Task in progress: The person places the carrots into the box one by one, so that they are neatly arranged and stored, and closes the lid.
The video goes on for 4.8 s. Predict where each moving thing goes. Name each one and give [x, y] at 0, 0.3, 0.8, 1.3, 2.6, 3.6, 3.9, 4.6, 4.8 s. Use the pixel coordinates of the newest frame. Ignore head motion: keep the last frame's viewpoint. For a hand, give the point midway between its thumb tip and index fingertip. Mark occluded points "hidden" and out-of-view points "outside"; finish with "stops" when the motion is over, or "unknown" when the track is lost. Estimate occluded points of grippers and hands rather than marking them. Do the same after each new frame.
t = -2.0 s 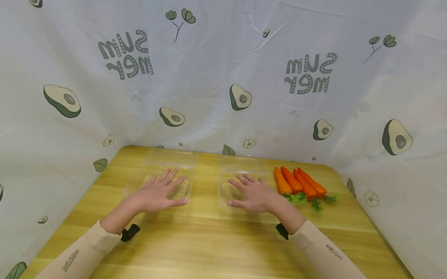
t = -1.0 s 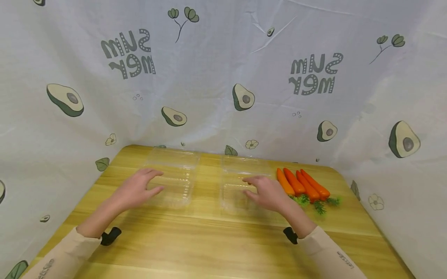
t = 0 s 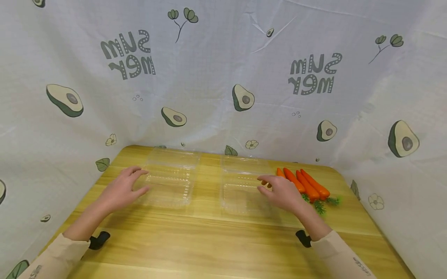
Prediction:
light orange carrot: [281, 174] [281, 174] [281, 174] [281, 174] [281, 174] [279, 180] stops
left hand: [155, 181] [150, 182] [144, 184] stops
right hand: [266, 186] [271, 185] [280, 182] [287, 178] [297, 183] [296, 192] [296, 196] stops

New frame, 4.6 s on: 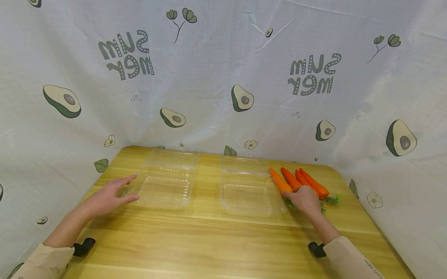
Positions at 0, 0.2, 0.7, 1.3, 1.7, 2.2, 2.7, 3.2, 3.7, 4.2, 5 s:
light orange carrot: [280, 182] [281, 183] [282, 182] [284, 180] [284, 178] [283, 175] [283, 171] [277, 168] [264, 162] [253, 159] [233, 151]
right hand: [297, 199] [298, 199] [300, 198] [301, 196] [301, 192] [302, 188] [300, 182] [294, 179] [282, 172] [273, 168] [254, 158]

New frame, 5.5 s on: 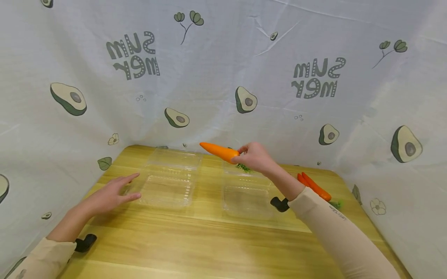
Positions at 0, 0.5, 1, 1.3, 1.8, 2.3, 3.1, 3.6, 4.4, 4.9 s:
light orange carrot: [221, 153] [205, 155] [192, 159] [185, 161] [177, 165] [168, 170] [162, 175] [164, 178] [167, 182] [167, 180]
right hand: [242, 159] [226, 163] [213, 166] [207, 168] [198, 170] [189, 174] [183, 181] [186, 183] [189, 186] [190, 183]

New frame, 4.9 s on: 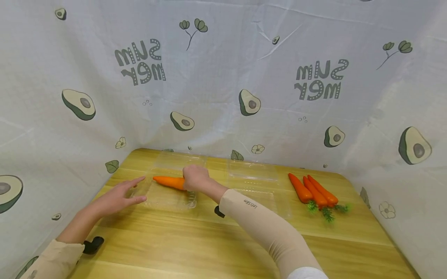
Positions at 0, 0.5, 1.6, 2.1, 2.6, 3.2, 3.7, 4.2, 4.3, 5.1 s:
right hand: [194, 186] [195, 184] [200, 177] [211, 176] [223, 175] [241, 175] [254, 177] [267, 177] [270, 177] [291, 178]

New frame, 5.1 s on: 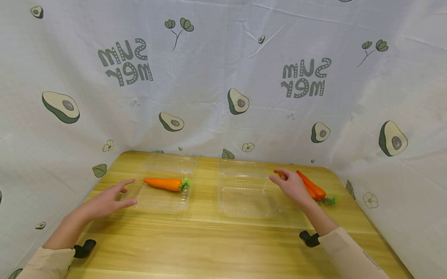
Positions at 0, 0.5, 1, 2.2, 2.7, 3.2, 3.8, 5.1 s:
red-orange carrot: [283, 176] [283, 176] [283, 176] [288, 184] stops
right hand: [281, 174] [289, 175] [299, 178] [305, 187] stops

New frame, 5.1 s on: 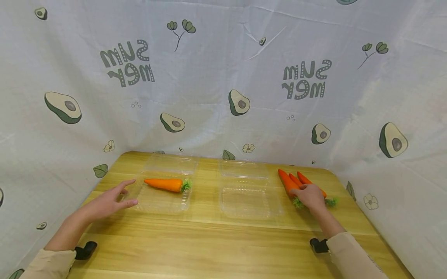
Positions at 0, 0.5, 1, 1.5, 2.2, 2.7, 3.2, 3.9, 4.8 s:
red-orange carrot: [288, 183] [286, 179] [280, 173] [269, 169] [249, 162] [236, 160] [220, 161] [201, 165] [181, 174]
right hand: [305, 191] [303, 187] [297, 181] [285, 176] [266, 170] [252, 168] [237, 168] [218, 171] [199, 178]

